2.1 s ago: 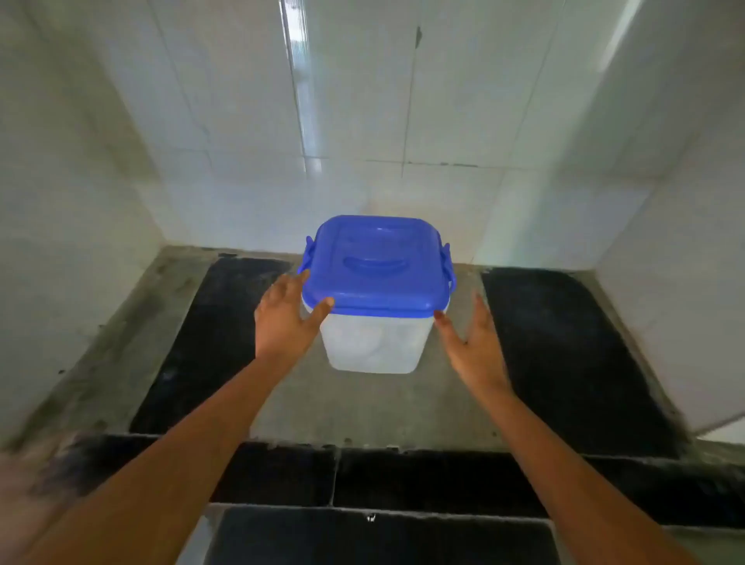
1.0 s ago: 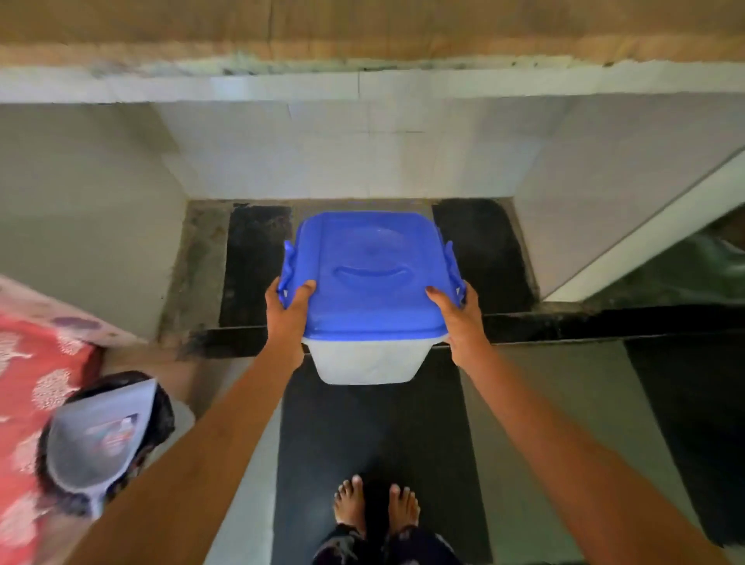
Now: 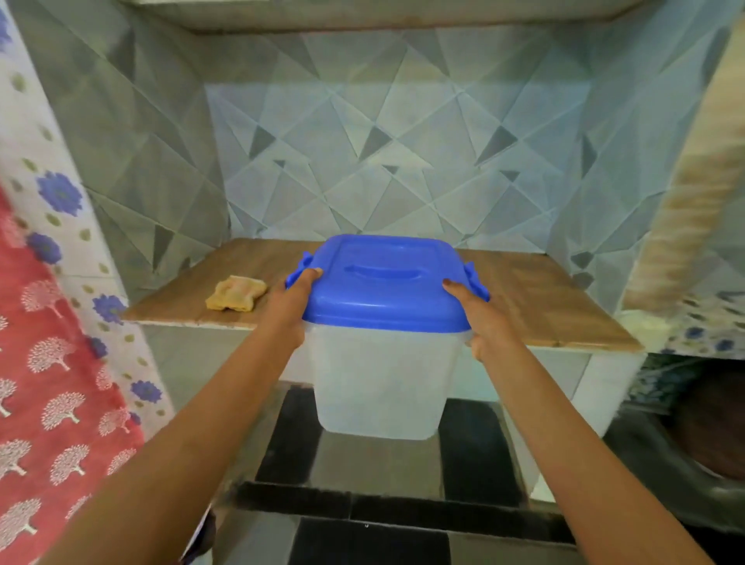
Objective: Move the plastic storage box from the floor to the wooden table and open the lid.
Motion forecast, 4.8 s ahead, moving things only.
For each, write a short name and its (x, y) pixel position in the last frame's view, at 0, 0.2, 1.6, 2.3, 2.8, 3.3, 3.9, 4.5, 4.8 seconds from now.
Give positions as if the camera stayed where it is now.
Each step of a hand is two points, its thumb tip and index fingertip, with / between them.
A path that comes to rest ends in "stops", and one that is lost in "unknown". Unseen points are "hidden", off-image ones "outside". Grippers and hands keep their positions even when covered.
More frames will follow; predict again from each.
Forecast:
translucent plastic storage box: (381, 373) (381, 317) (415, 256) (414, 265) (413, 261) (413, 257) (413, 258) (415, 243) (407, 236)
blue plastic lid: (385, 280) (389, 238) (418, 219) (414, 226) (416, 229) (420, 225) (420, 209) (507, 143) (544, 218)
left hand: (326, 265)/(313, 267) (333, 219)/(323, 224) (378, 197)/(374, 210) (363, 201)/(359, 214) unknown
right hand: (437, 275)/(460, 275) (437, 230)/(455, 231) (461, 195)/(469, 208) (472, 224)/(470, 231) unknown

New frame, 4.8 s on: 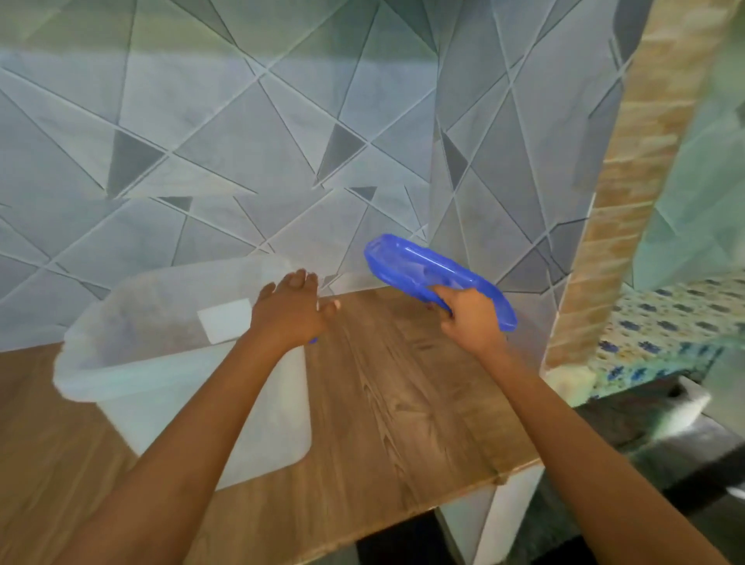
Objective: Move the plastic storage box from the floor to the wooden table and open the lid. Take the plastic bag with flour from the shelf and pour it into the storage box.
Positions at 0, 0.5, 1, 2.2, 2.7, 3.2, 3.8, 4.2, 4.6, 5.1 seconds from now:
translucent plastic storage box: (192, 373) (200, 376) (206, 355) stops
blue plastic lid: (436, 277) (426, 356) (427, 362) hidden hidden hidden hidden hidden hidden hidden
left hand: (337, 298)/(313, 267) (333, 311)/(309, 267) (309, 280)/(296, 260) unknown
right hand: (434, 307)/(426, 292) (437, 422)/(427, 420) (404, 327)/(401, 306) unknown

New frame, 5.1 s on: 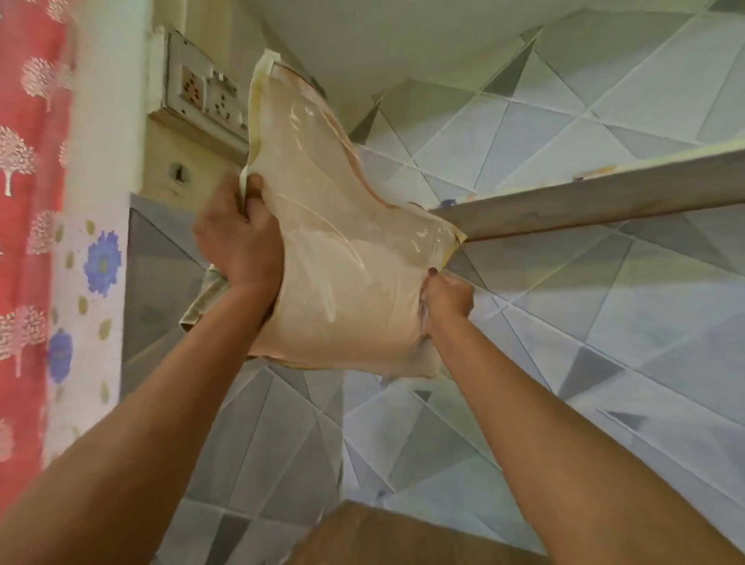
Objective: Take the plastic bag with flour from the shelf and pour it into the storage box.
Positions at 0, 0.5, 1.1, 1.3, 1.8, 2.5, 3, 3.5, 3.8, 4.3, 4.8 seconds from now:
clear zippered plastic flour bag: (338, 250) (448, 493) outside outside outside outside outside outside outside outside outside
left hand: (243, 174)/(250, 195) (383, 464)/(393, 484) outside outside outside (480, 530)/(465, 551) (516, 467)/(504, 484) (496, 484)/(489, 485) (508, 510)/(490, 529) (484, 530)/(455, 559) (466, 545)/outside
right hand: (431, 272)/(422, 276) (539, 489)/(531, 493) outside outside (483, 550)/(505, 549) (506, 487)/(506, 514) (520, 505)/(516, 506) (503, 500)/(498, 498) (513, 515)/(517, 519) outside outside

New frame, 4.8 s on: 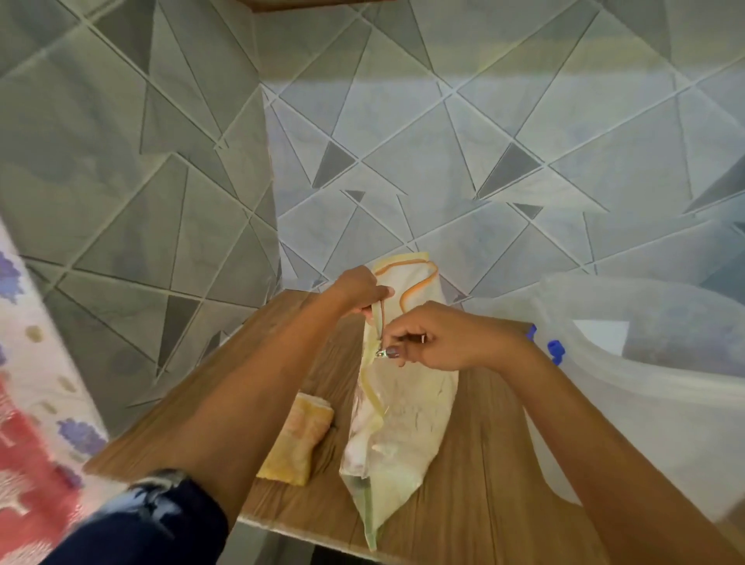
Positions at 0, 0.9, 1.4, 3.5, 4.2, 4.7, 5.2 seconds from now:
clear zippered plastic flour bag: (402, 396) (408, 382) (397, 382) (408, 202) (531, 155) (587, 208) (591, 222)
left hand: (391, 287)/(370, 299) (351, 311)/(346, 335) (374, 270)/(352, 274) outside/(342, 21) outside outside (588, 34)/(613, 22)
right hand: (384, 349)/(393, 363) (444, 293)/(450, 290) (407, 275)/(429, 274) (541, 171)/(537, 175) (683, 255)/(683, 258) outside (657, 59)/(666, 69)

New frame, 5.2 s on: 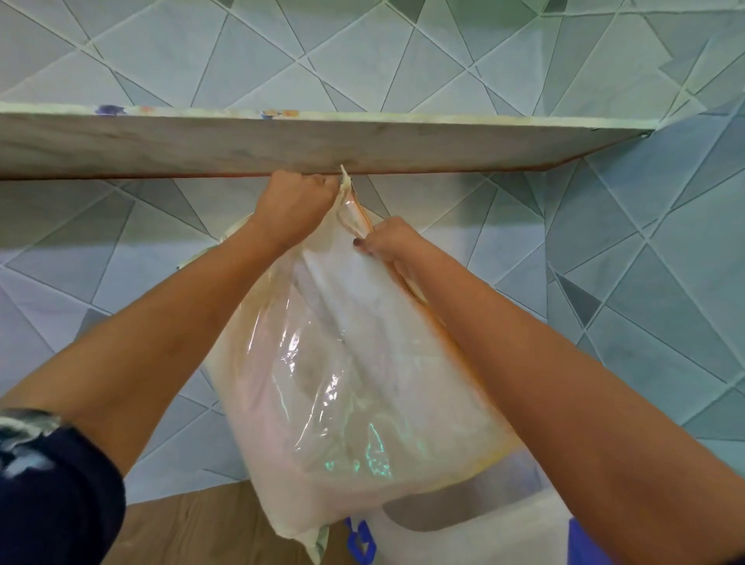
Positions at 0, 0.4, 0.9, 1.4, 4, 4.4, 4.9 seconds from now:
clear zippered plastic flour bag: (349, 373) (328, 371) (312, 381) (326, 379) (430, 333) (437, 351) (441, 365)
left hand: (297, 222)/(310, 217) (293, 183)/(295, 186) (128, 283)/(131, 288) (152, 346)/(168, 341) (377, 197)/(388, 206) (411, 203)/(422, 209) (439, 210)/(447, 223)
right hand: (351, 240)/(364, 245) (362, 221)/(353, 238) (291, 226)/(290, 232) (319, 208)/(317, 218) (521, 333)/(512, 339) (530, 341)/(532, 339) (470, 240)/(471, 232)

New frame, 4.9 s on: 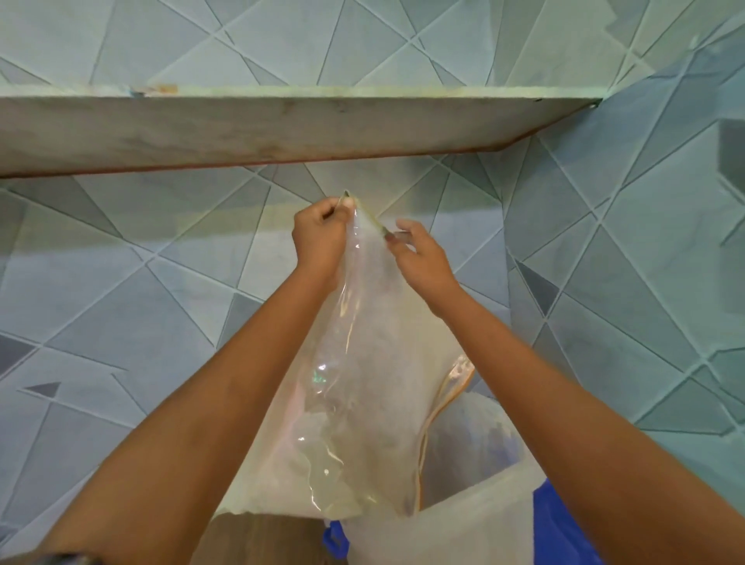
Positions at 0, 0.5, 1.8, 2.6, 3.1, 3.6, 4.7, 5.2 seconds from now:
clear zippered plastic flour bag: (361, 379) (371, 392) (369, 371) (415, 331) (431, 334) (416, 340) (459, 328) (461, 334)
left hand: (350, 199)/(357, 213) (349, 277)/(340, 294) (285, 373)/(277, 365) (268, 303)/(278, 308) (301, 280)/(311, 285) (298, 282)/(313, 287) (287, 270)/(292, 267) (288, 263)/(278, 214)
right hand: (389, 231)/(394, 222) (400, 238)/(396, 243) (404, 213)/(398, 224) (484, 185)/(475, 197) (519, 208)/(511, 219) (454, 211)/(462, 177) (391, 230)/(388, 233) (381, 237)/(374, 243)

